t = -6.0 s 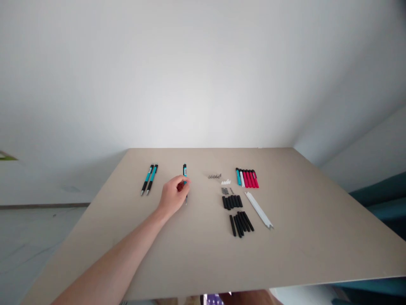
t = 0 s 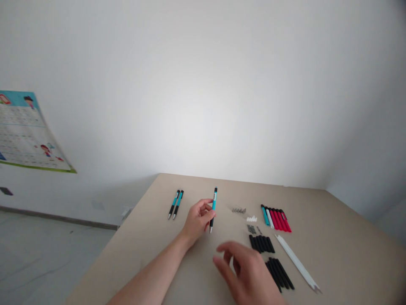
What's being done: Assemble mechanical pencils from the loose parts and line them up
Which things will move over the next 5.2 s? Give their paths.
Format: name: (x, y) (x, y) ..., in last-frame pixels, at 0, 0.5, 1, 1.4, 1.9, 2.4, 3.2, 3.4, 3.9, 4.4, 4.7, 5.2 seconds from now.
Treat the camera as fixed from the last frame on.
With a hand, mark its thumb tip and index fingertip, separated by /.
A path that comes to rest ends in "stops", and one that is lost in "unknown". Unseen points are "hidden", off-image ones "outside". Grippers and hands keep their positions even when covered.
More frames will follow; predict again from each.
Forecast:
teal and black mechanical pencil: (213, 209) (217, 208) (193, 204) (190, 202) (182, 203) (182, 204) (186, 203) (185, 203) (185, 202) (184, 203) (183, 203) (183, 200)
left hand: (216, 211)/(215, 203) (219, 209)/(217, 210) (195, 204)/(195, 205) (192, 204)/(192, 207) (172, 194)/(171, 197) (177, 196)/(175, 198) (181, 198)/(177, 200) (181, 201)/(177, 200) (180, 201)/(177, 200) (180, 200)/(178, 200) (180, 200)/(178, 200) (185, 199)/(177, 199)
right hand: (217, 256)/(217, 258) (218, 222)/(215, 234) (213, 231)/(210, 236) (195, 214)/(196, 217) (188, 211)/(192, 213) (188, 212)/(188, 216) (184, 216)/(186, 217) (186, 215)/(187, 217) (187, 214)/(189, 216) (186, 215)/(187, 217) stops

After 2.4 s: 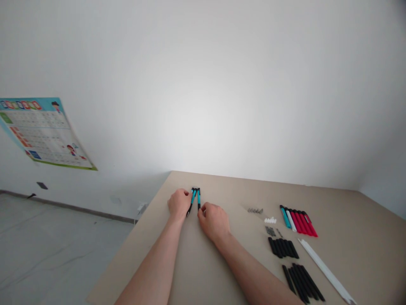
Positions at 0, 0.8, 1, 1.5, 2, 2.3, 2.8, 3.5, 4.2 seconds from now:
teal and black mechanical pencil: (199, 202) (202, 201) (202, 202) (202, 201) (201, 202) (200, 201) (200, 199) (211, 204) (211, 204)
left hand: (190, 194)/(189, 196) (195, 195)/(191, 197) (194, 199)/(191, 198) (194, 198)/(191, 198) (194, 198)/(191, 197) (194, 197)/(192, 197) (199, 197)/(191, 196) (202, 199)/(193, 197) (241, 228)/(245, 231)
right hand: (203, 210)/(202, 214) (199, 214)/(201, 215) (201, 213)/(202, 215) (202, 212)/(204, 215) (201, 213)/(202, 215) (199, 212)/(200, 215) (198, 213)/(199, 215) (265, 201)/(264, 202) (289, 218)/(289, 221)

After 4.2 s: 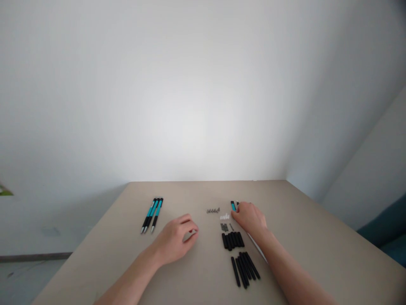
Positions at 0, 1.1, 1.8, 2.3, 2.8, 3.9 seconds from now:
teal pencil barrel: (233, 207) (199, 225) stops
right hand: (238, 213)/(239, 215) (226, 204)/(224, 208) (237, 207)/(233, 208) (251, 230)/(247, 232) (238, 220)/(235, 223) (211, 225)/(207, 227)

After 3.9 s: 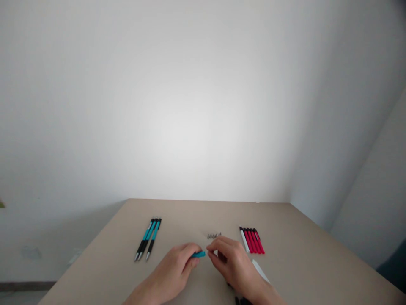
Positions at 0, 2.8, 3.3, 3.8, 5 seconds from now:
teal pencil barrel: (198, 255) (192, 247) (192, 245) (192, 246) (193, 249)
left hand: (196, 258)/(203, 259) (193, 250)/(199, 244) (194, 249)/(199, 243) (193, 250)/(198, 243) (193, 251)/(197, 253)

